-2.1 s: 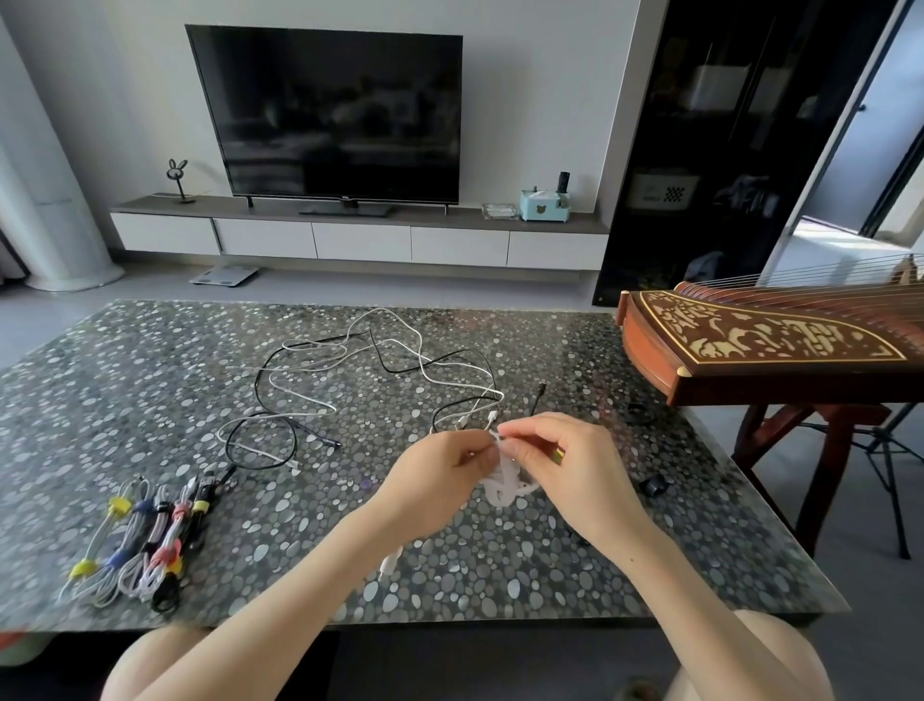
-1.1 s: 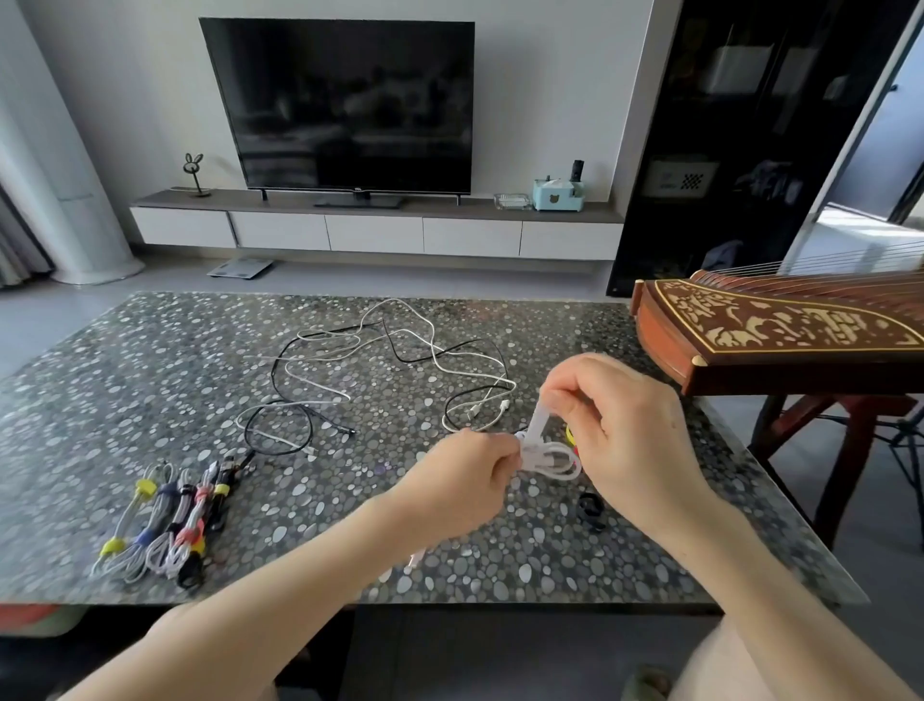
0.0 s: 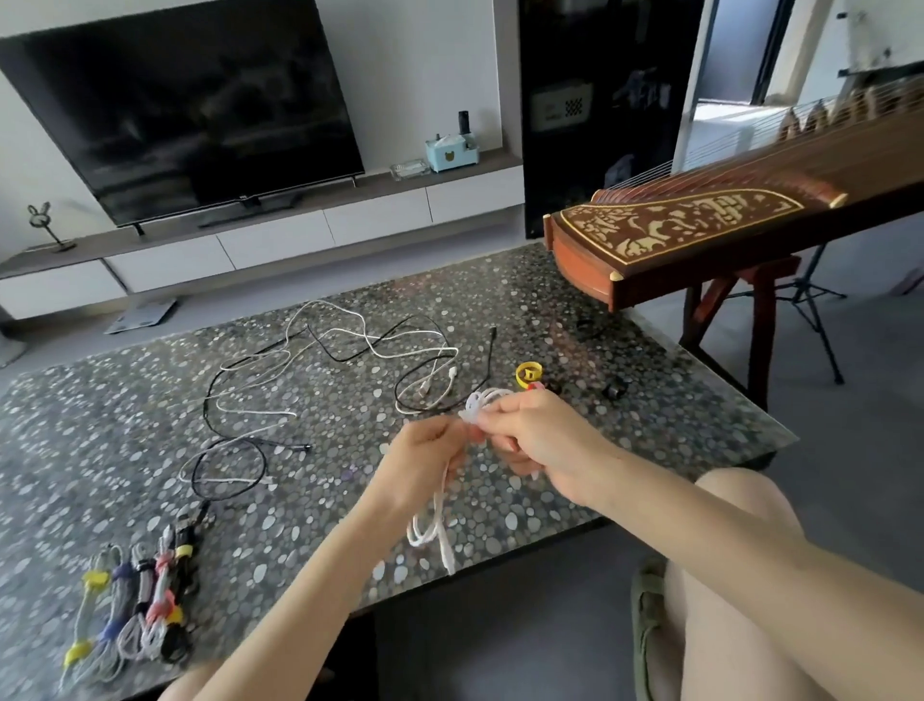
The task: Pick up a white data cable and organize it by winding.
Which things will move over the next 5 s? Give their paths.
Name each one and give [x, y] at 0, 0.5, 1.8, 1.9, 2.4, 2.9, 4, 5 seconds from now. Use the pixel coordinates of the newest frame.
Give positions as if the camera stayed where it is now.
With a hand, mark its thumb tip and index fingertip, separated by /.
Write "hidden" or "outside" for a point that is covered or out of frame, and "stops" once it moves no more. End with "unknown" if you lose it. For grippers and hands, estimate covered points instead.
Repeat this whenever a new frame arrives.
white data cable: [450, 470] [468, 441] [466, 442] [473, 438] [471, 390] [437, 443] [439, 526] [489, 475]
white velcro cable tie: [471, 418] [477, 432] [496, 379] [488, 383] [476, 379] [481, 392] [459, 442] [471, 463]
left hand: [460, 421]/[484, 440] [468, 439]/[469, 450] [427, 341]/[454, 371] [472, 363]/[475, 378] [478, 373]/[486, 408] [461, 374]/[472, 410] [444, 444]/[441, 468] [468, 463]/[442, 474]
right hand: [469, 412]/[478, 440] [489, 440]/[507, 453] [501, 394]/[494, 410] [495, 392]/[490, 409] [487, 378]/[480, 390] [501, 405]/[485, 409] [498, 454]/[479, 474] [448, 438]/[462, 452]

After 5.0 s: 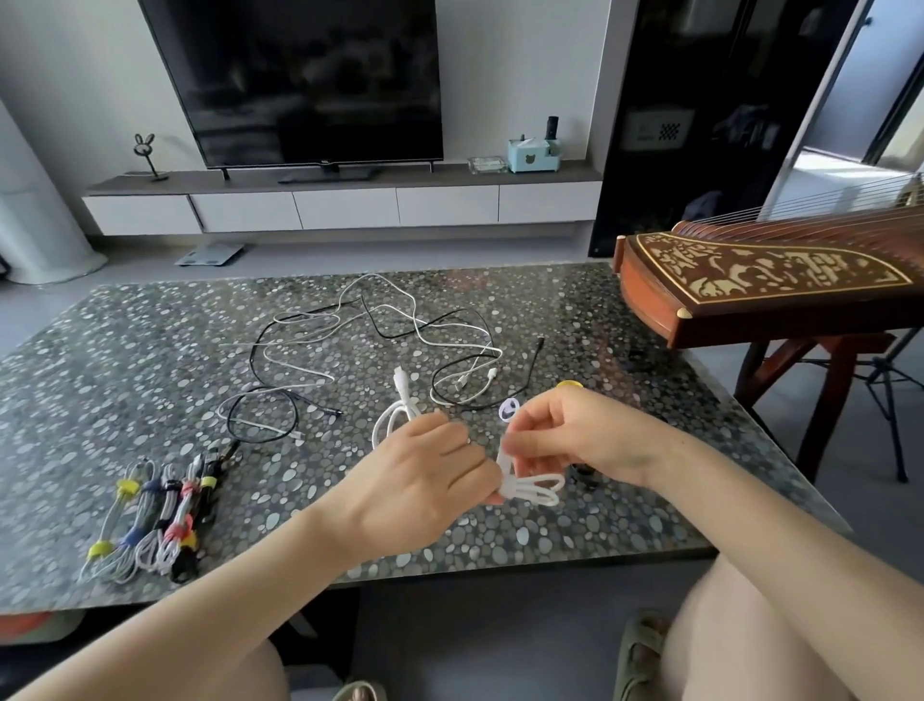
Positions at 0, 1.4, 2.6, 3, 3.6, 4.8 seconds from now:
white data cable: [523, 487] [498, 396] [443, 406] [436, 408] [458, 468] [477, 413]
white velcro cable tie: [507, 470] [519, 457] [429, 479] [431, 500] [447, 510] hidden
white velcro cable tie: [508, 409] [508, 409] [472, 415] [497, 455] [460, 410] [472, 439]
left hand: [505, 469]/[474, 473] [479, 431]/[497, 420] [466, 403]/[446, 423] [462, 415]/[418, 441] [475, 422]/[488, 446] [460, 382]/[483, 405]
right hand: [490, 439]/[500, 456] [507, 424]/[496, 450] [474, 408]/[470, 418] [473, 439]/[480, 452] [461, 420]/[453, 423] [482, 473]/[492, 474]

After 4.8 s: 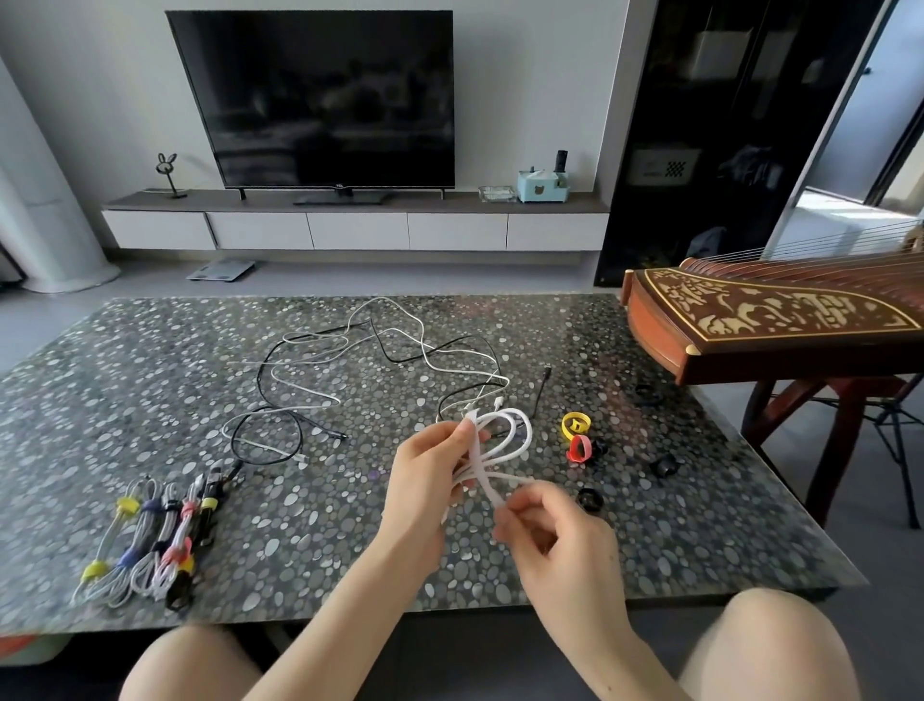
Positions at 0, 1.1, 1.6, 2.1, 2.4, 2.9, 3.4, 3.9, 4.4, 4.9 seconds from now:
white data cable: [488, 448] [518, 536] [511, 532] [512, 501] [542, 512] [542, 511] [549, 493] [580, 466] [556, 468] [488, 492]
white velcro cable tie: [482, 474] [522, 470] [514, 472] [514, 480] [526, 447] [511, 454] [535, 426] [536, 450] [538, 474] [530, 443]
left hand: [472, 415]/[494, 439] [514, 477]/[496, 512] [507, 472]/[496, 502] [486, 490]/[499, 489] [519, 489]/[484, 524] [517, 484]/[496, 524] [536, 460]/[529, 459] [522, 463]/[544, 472] [542, 484]/[536, 485] [509, 439]/[504, 430]
right hand: [491, 510]/[502, 512] [526, 459]/[524, 465] [520, 450]/[514, 463] [531, 437]/[533, 438] [526, 375]/[523, 382] [497, 446]/[499, 393] [538, 431]/[527, 388] [560, 451]/[551, 420] [539, 469]/[528, 468] [540, 463]/[543, 480]

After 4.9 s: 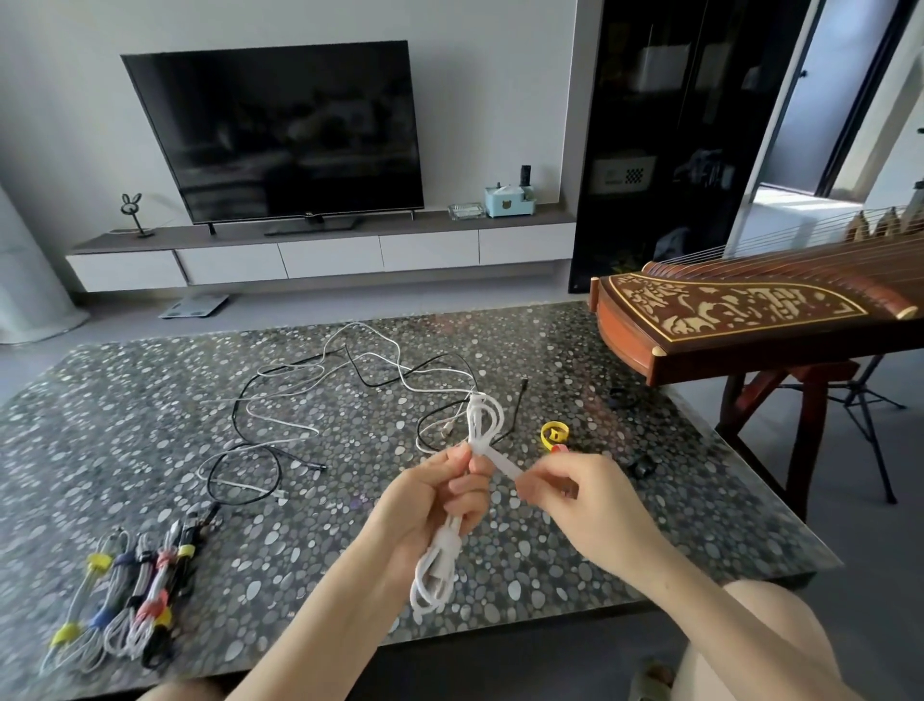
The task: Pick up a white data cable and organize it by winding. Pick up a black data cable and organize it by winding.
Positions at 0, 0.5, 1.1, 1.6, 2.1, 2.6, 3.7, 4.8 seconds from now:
white data cable: [459, 513] [537, 482] [475, 489] [478, 448] [519, 439] [525, 468] [509, 409] [162, 528]
white velcro cable tie: [446, 543] [452, 541] [458, 538] [440, 536] hidden hidden hidden [183, 571]
white velcro cable tie: [498, 460] [507, 461] [515, 447] [489, 448] [501, 456] [502, 469] [504, 424] [195, 476]
left hand: [477, 458]/[471, 449] [499, 470]/[502, 491] [502, 449]/[504, 462] [486, 454]/[485, 468] [479, 467]/[486, 470] [511, 486]/[496, 502] [509, 431]/[503, 417] [195, 522]/[197, 534]
right hand: [509, 479]/[514, 495] [504, 455]/[504, 482] [521, 431]/[494, 444] [491, 465]/[495, 500] [499, 453]/[492, 482] [557, 471]/[532, 489] [504, 425]/[492, 439] [372, 499]/[363, 518]

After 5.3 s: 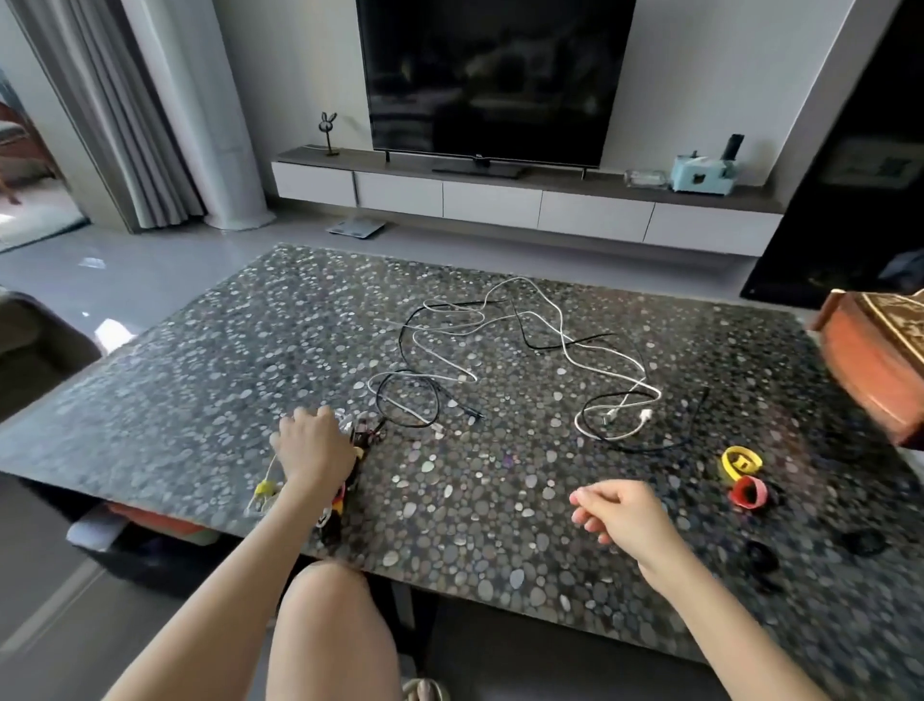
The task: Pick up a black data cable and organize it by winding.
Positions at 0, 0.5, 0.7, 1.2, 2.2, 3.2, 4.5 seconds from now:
white data cable: [344, 426] [321, 464] stops
black data cable: [598, 400] [597, 399] [609, 400] [673, 300] [708, 172] [667, 299] [549, 359]
white velcro cable tie: [342, 482] [310, 485] [310, 485] hidden hidden hidden hidden
white velcro cable tie: [363, 417] [334, 435] [334, 435] hidden hidden hidden hidden
left hand: [340, 429]/[326, 426] [590, 404]/[571, 411] [601, 403]/[593, 410] [658, 292]/[674, 305] [595, 204]/[617, 237] [682, 293]/[685, 312] [555, 284]/[549, 313]
right hand: [579, 491]/[566, 506] [661, 479]/[653, 496] [679, 464]/[668, 476] [655, 353]/[639, 369] [706, 292]/[669, 286] [682, 341]/[675, 386] [655, 442]/[661, 453]

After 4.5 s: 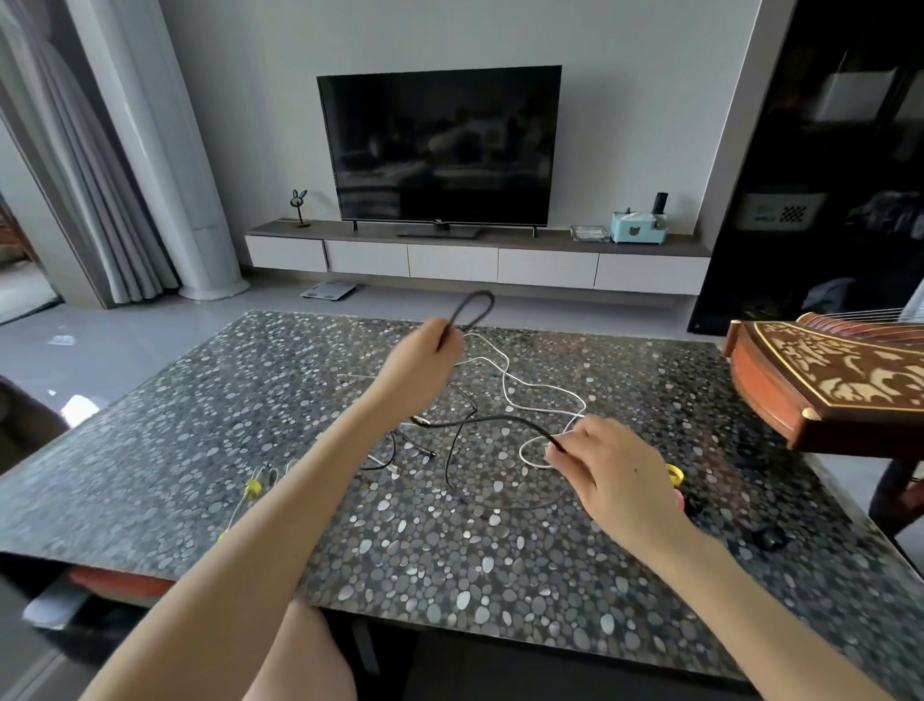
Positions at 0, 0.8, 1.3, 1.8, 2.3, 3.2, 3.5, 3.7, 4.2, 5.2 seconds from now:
black data cable: [459, 390] [497, 400] [474, 330] [303, 270] [341, 341] [424, 361] [469, 390] [487, 400] [488, 402] [348, 286]
left hand: [461, 331]/[458, 354] [502, 369]/[520, 394] [486, 285]/[490, 322] [252, 186]/[282, 227] [325, 293]/[336, 323] [429, 311]/[428, 335] [490, 357]/[481, 385] [508, 384]/[503, 397] [493, 390]/[507, 392] [345, 244]/[352, 276]
right hand: [547, 451]/[557, 461] [523, 331]/[522, 332] [477, 428]/[467, 392] [522, 387]/[513, 409] [473, 228]/[473, 240] [504, 415]/[507, 411] [502, 335]/[499, 330] [485, 327]/[484, 334] [507, 345]/[518, 356] [521, 478]/[510, 505]

